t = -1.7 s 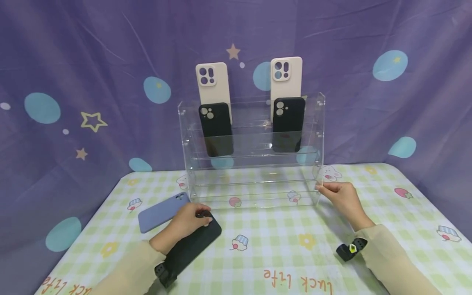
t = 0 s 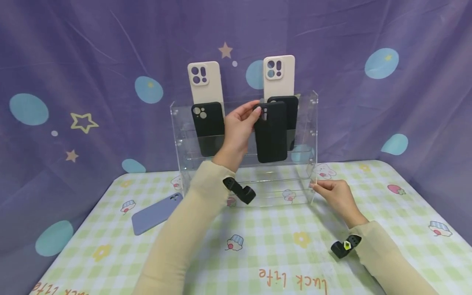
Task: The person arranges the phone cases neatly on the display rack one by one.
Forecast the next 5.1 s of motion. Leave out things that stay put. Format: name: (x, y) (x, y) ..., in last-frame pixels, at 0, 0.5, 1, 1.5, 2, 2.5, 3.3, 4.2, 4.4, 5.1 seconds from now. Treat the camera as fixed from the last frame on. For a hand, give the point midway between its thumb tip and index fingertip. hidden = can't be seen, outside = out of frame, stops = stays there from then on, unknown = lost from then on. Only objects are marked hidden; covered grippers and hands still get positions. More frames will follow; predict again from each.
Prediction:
black phone case: (271, 132) (274, 138) (277, 149) (280, 153) (276, 155) (281, 153) stops
left hand: (255, 105) (261, 113) (264, 124) (266, 130) (261, 133) (266, 132) (266, 133) (181, 173) (171, 187) (174, 198)

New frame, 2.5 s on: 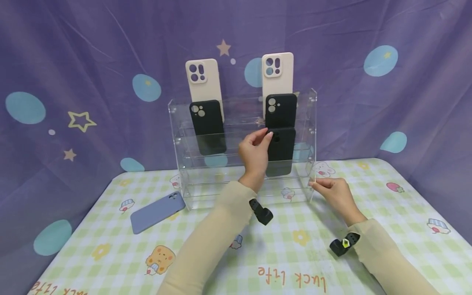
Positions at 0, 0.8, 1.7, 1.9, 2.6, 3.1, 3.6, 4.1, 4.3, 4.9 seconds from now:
lavender blue phone case: (158, 212) (158, 212) (158, 212) (158, 212) (158, 212) (157, 213) (155, 217) (149, 224) (144, 217) (156, 189)
left hand: (264, 130) (265, 131) (179, 172) (170, 185) (173, 197) (172, 198) (166, 192) (156, 193) (152, 185) (155, 153)

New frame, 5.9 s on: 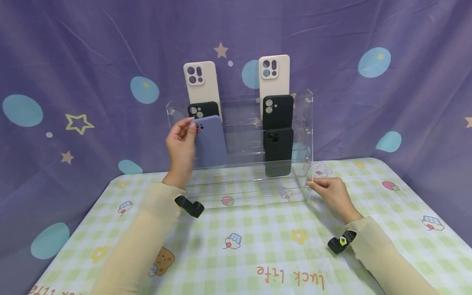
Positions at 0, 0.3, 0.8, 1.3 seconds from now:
lavender blue phone case: (209, 142) (212, 149) (213, 154) (214, 158)
left hand: (189, 120) (191, 127) (193, 134) (194, 138)

